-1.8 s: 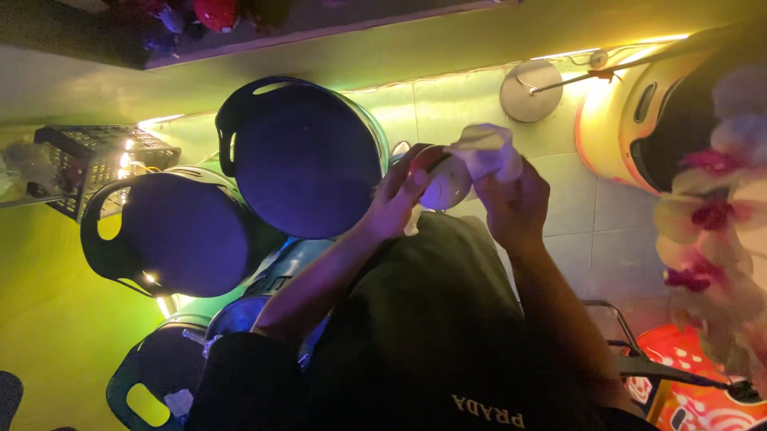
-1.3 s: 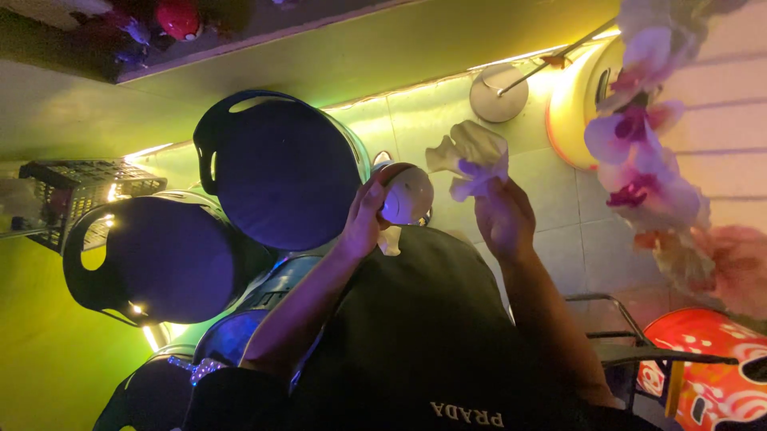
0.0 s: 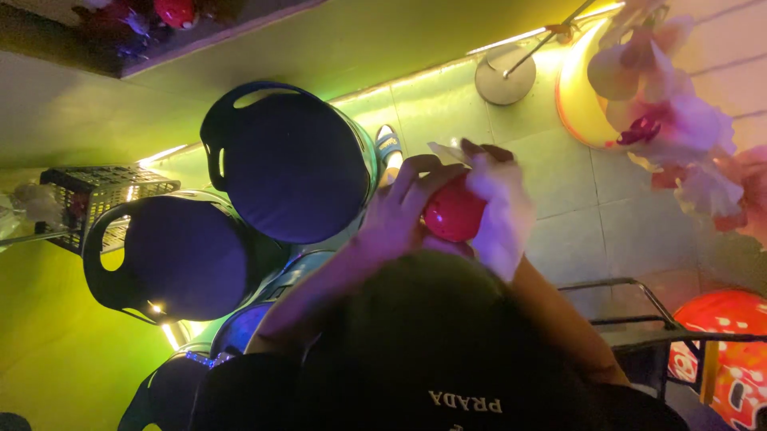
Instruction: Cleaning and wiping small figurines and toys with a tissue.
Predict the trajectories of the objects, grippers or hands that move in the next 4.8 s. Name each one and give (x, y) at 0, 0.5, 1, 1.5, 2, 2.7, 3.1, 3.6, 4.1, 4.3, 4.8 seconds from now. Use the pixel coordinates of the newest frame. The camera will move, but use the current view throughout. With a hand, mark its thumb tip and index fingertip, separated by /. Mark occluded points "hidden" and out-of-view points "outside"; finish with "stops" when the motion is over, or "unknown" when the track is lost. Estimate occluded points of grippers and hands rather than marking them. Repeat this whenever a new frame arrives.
red and white Poké Ball: (454, 208) (468, 211) (456, 222) (469, 185) (451, 205) (452, 203) (458, 184) (461, 180) (457, 182) (458, 199) (453, 199)
large white tissue: (501, 213) (505, 201) (475, 207) (504, 175) (477, 214) (485, 177) (496, 175) (509, 179) (508, 182) (499, 210) (468, 206)
left hand: (470, 254)/(450, 167) (470, 250)/(477, 177) (451, 238)/(472, 199) (451, 222)/(425, 156) (464, 237)/(452, 161) (440, 220)/(441, 175) (447, 224)/(410, 151) (449, 214)/(440, 149) (450, 215)/(436, 148) (456, 235)/(436, 166) (449, 222)/(450, 172)
right hand: (473, 171)/(479, 149) (472, 205)/(474, 170) (457, 228)/(449, 191) (469, 207)/(473, 159) (456, 215)/(463, 174) (465, 211)/(452, 150) (516, 165)/(459, 152) (510, 210)/(481, 139) (471, 209)/(480, 138) (437, 234)/(467, 157) (482, 194)/(489, 140)

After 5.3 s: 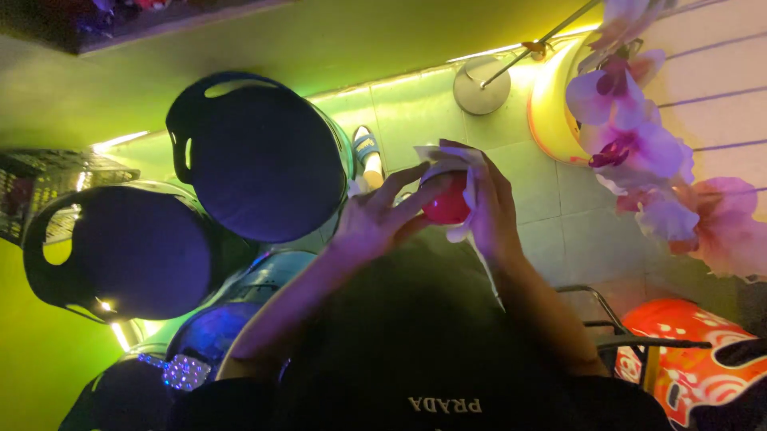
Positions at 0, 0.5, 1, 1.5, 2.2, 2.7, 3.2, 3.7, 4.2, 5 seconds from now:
red and white Poké Ball: (447, 200) (427, 211) (428, 204) (420, 176) (391, 192) (418, 220) (425, 203) (434, 209) (425, 200) (422, 211)
large white tissue: (461, 180) (457, 220) (463, 185) (474, 182) (470, 169) (427, 192) (451, 179) (452, 187) (454, 217) (456, 221)
left hand: (433, 220)/(443, 181) (413, 243)/(410, 172) (402, 237)/(414, 168) (417, 205)/(395, 145) (352, 185)/(385, 166) (428, 265)/(403, 169) (430, 245)/(403, 172) (430, 244)/(423, 181) (423, 239)/(413, 167) (419, 245)/(423, 169)
right hand: (480, 161)/(448, 149) (454, 239)/(436, 157) (439, 191)/(456, 123) (463, 195)/(466, 162) (476, 191)/(469, 181) (416, 247)/(439, 170) (438, 202)/(434, 168) (455, 178)/(434, 165) (459, 192)/(421, 173) (460, 179)/(413, 184)

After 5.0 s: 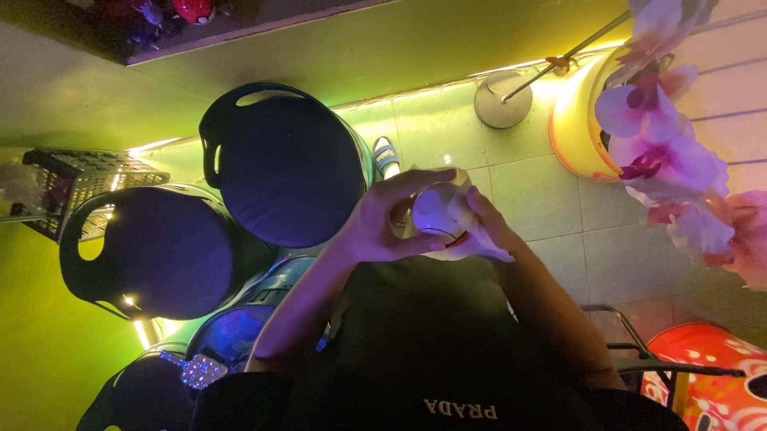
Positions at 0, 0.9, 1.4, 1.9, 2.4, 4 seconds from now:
red and white Poké Ball: (442, 215) (471, 187) (437, 195) (417, 185) (413, 200) (269, 24)
large white tissue: (475, 227) (488, 194) (468, 164) (457, 167) (445, 170) (416, 119)
small white tissue scrap: hidden hidden hidden (403, 243) (412, 256) hidden
left hand: (441, 248)/(447, 174) (432, 236)/(411, 178) (453, 229)/(428, 158) (401, 208)/(412, 155) (402, 203)/(427, 167) (304, 45)/(262, 21)
right hand: (480, 185)/(433, 190) (452, 220)/(447, 156) (487, 185)/(467, 164) (418, 219)/(435, 174) (466, 190)/(452, 139) (449, 104)/(422, 107)

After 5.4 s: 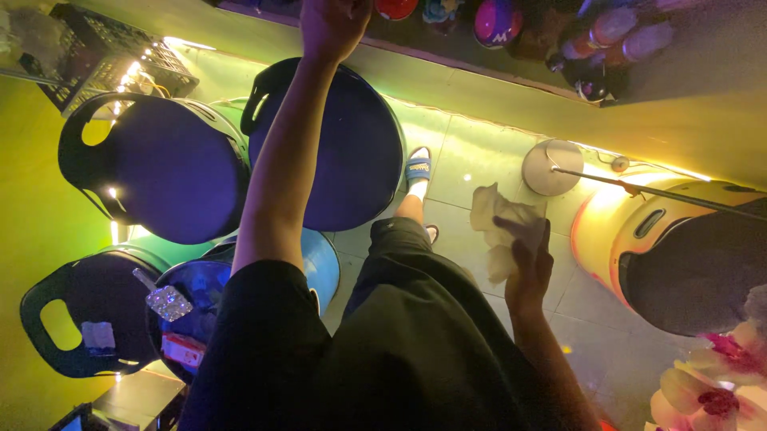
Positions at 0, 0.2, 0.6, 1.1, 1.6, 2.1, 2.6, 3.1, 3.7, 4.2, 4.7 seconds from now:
large white tissue: (503, 225) (504, 226) (518, 228) (514, 229) (628, 277) (541, 348) (548, 363) (522, 323) (573, 340) (536, 382) (535, 379)
small dark spiky figurine: hidden hidden (345, 12) (385, 59) (554, 274) (520, 339) (521, 352) (512, 345) (507, 334) (508, 360) (499, 353)
small white tissue scrap: hidden hidden (350, 92) (379, 140) hidden hidden hidden hidden hidden (462, 390) (457, 384)
right hand: (519, 241)/(502, 223) (528, 244)/(505, 224) (503, 244)/(511, 234) (506, 243)/(513, 234) (615, 299)/(645, 269) (535, 352)/(563, 332) (539, 353)/(555, 333) (524, 329)/(512, 310) (555, 345)/(548, 321) (525, 373)/(541, 371) (522, 364)/(536, 365)

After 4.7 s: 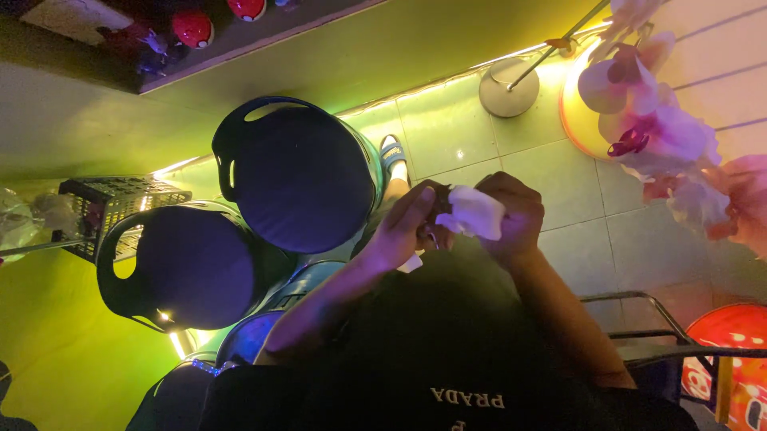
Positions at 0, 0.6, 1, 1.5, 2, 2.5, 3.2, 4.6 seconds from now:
large white tissue: (472, 212) (482, 165) (469, 194) (493, 175) (450, 226) (431, 224) (469, 192) (458, 199)
small dark spiky figurine: (436, 213) (432, 191) (430, 216) (457, 182) (433, 168) (409, 162) (443, 186) (435, 198)
left hand: (426, 189)/(451, 209) (418, 204)/(423, 175) (454, 235)/(438, 199) (446, 195)/(443, 191) (418, 181)/(416, 170) (386, 157)/(414, 166) (436, 207)/(425, 182) (435, 204)/(428, 195)
right hand: (455, 206)/(462, 195) (487, 186)/(472, 191) (463, 204)/(465, 196) (476, 207)/(470, 186) (429, 234)/(425, 213) (430, 239)/(432, 215) (455, 213)/(450, 197) (461, 185)/(447, 191)

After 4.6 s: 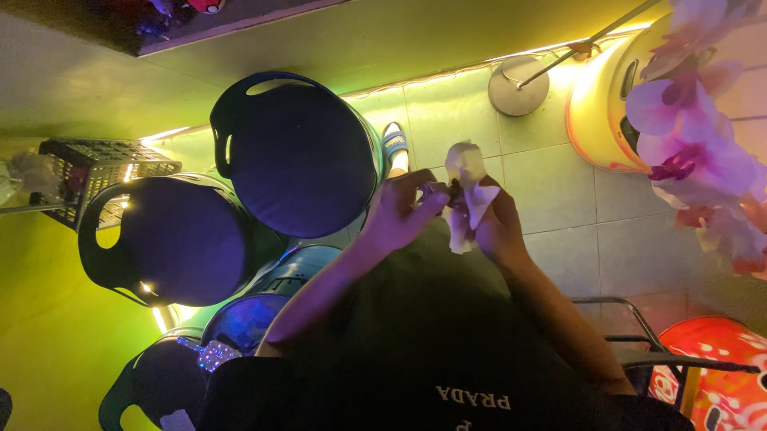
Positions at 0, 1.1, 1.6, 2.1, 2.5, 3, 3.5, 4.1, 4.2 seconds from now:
large white tissue: (467, 195) (475, 225) (473, 174) (474, 169) (493, 165) (457, 168) (454, 147) (434, 152) (430, 152)
small dark spiky figurine: (445, 193) (443, 192) (443, 189) (443, 179) (376, 128) (321, 88) (241, 28) outside outside
small white tissue scrap: hidden hidden hidden hidden (354, 191) (319, 163) hidden hidden hidden
left hand: (446, 199)/(439, 190) (439, 214)/(440, 169) (438, 207)/(443, 165) (436, 198)/(431, 162) (366, 147)/(361, 121) (323, 106)/(308, 93) (249, 32)/(235, 33) (243, 6)/(227, 5) (243, 5)/(227, 5)
right hand: (473, 182)/(456, 186) (459, 217)/(473, 203) (475, 207)/(467, 189) (474, 188)/(465, 187) (507, 178)/(484, 164) (478, 176)/(460, 179) (472, 155)/(462, 163) (451, 173)/(448, 176) (448, 173)/(444, 175)

